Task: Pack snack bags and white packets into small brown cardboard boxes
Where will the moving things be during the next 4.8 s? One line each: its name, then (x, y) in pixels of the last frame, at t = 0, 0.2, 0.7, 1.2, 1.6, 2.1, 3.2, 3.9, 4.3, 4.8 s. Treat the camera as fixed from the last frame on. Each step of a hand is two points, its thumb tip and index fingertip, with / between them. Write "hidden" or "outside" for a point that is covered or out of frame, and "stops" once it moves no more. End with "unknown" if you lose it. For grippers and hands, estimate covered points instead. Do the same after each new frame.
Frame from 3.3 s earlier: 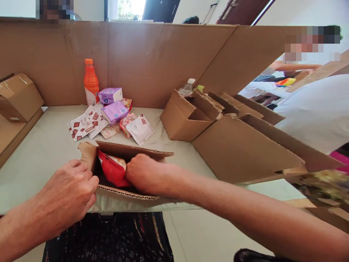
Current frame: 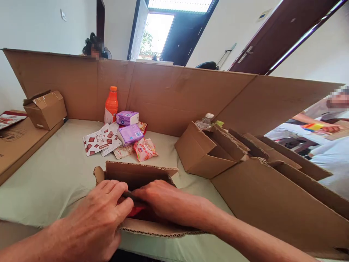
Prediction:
taped brown cardboard box: (143, 200) (145, 204) (142, 187) (143, 193) (143, 198) (144, 193) (145, 195) (151, 199) (117, 193) (54, 162)
white packet with chocolate squares: (98, 141) (98, 141) (95, 142) (116, 142) (170, 141) (130, 186) (143, 183) hidden hidden hidden
left hand: (116, 227)/(131, 209) (118, 232)/(122, 217) (136, 210)/(129, 209) unknown
right hand: (150, 202)/(145, 209) (147, 198)/(138, 203) (101, 141)/(103, 140) unknown

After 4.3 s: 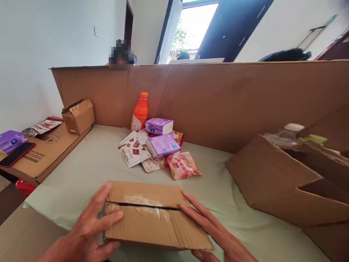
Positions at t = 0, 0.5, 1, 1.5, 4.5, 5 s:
taped brown cardboard box: (153, 217) (83, 166) (53, 140) (59, 131) stops
left hand: (109, 232)/(121, 214) (60, 190)/(62, 176) (50, 150)/(45, 141) (61, 150)/(47, 137) unknown
right hand: (191, 244)/(178, 205) (111, 169)/(104, 152) (76, 142)/(80, 130) (80, 178)/(78, 170) unknown

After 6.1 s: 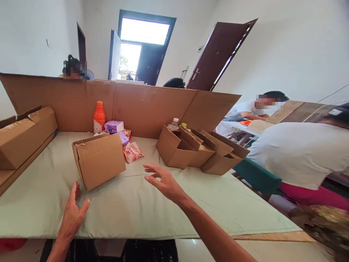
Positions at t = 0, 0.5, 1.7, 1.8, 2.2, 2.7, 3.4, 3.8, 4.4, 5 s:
brown cardboard box with torn flap: (100, 160) (109, 171) (126, 177) (124, 167) (123, 164) (122, 164) (120, 166) (123, 166) stops
purple tissue pack: (123, 138) (123, 138) (123, 138) (123, 138) (123, 138) (123, 138) (123, 138) (123, 138) (122, 144) (151, 124)
left hand: (88, 194)/(76, 181) (90, 190)/(85, 178) (96, 188)/(93, 195) (100, 181)/(98, 186) (102, 178)/(102, 168) (101, 180)/(100, 168) (100, 175)/(94, 163) (101, 180)/(93, 164) (101, 179)/(94, 163) (103, 178)/(96, 158)
right hand: (145, 176)/(142, 167) (127, 185)/(126, 173) (146, 195)/(144, 192) (143, 187)/(142, 183) (141, 184)/(141, 176) (139, 184)/(139, 176) (147, 175)/(143, 174) (128, 139)/(123, 131) (126, 147)/(123, 144) (149, 125)/(150, 121)

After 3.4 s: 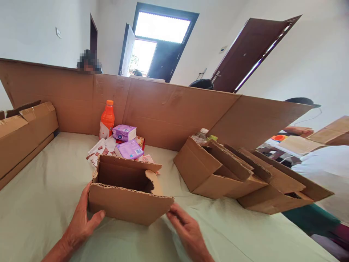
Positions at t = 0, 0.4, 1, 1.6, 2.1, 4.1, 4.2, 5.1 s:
purple tissue pack: (129, 150) (129, 150) (132, 156) (194, 142) (123, 189) (115, 190) stops
purple tissue pack: (124, 132) (124, 132) (124, 132) (124, 132) (124, 132) (124, 131) (128, 133) (147, 163)
left hand: (100, 206)/(93, 181) (101, 209)/(92, 184) (101, 208)/(93, 183) (104, 211)/(97, 173) unknown
right hand: (167, 209)/(160, 205) (141, 151)/(134, 139) (137, 161)/(133, 156) (189, 144)/(185, 134) (141, 203)/(132, 179) (127, 138)/(131, 127) (131, 136)/(134, 129) (161, 155)/(149, 161)

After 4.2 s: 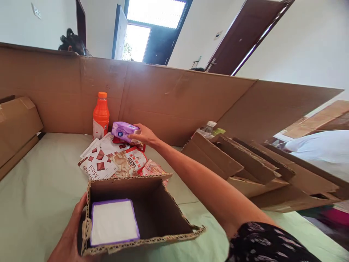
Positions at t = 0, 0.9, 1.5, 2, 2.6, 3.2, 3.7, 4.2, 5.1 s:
brown cardboard box with torn flap: (136, 217) outside outside outside outside outside hidden outside outside
purple tissue pack: (125, 132) (169, 206) (180, 218) (165, 230) (157, 217) (157, 217) hidden hidden hidden
left hand: (101, 244)/(83, 190) (98, 256)/(84, 191) (99, 260)/(85, 194) (104, 261)/(87, 199) (101, 254)/(88, 196) (100, 248)/(87, 204) (105, 228)/(108, 203) outside (39, 148)/(32, 139)
right hand: (128, 135)/(131, 126) (205, 205)/(165, 189) (175, 203)/(191, 204) (148, 216)/(164, 216) (214, 211)/(190, 199) (199, 242)/(182, 215) (176, 220)/(156, 196) (171, 261)/(156, 219) (56, 224)/(49, 214)

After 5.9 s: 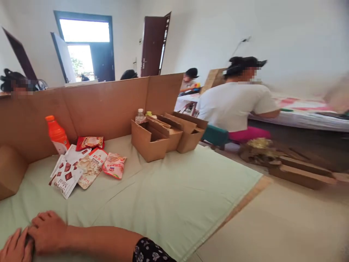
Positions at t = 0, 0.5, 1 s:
small brown cardboard box: (149, 141) (149, 141) (151, 151)
right hand: (27, 246)/(30, 236) (130, 139)/(129, 128) (155, 146)/(158, 149)

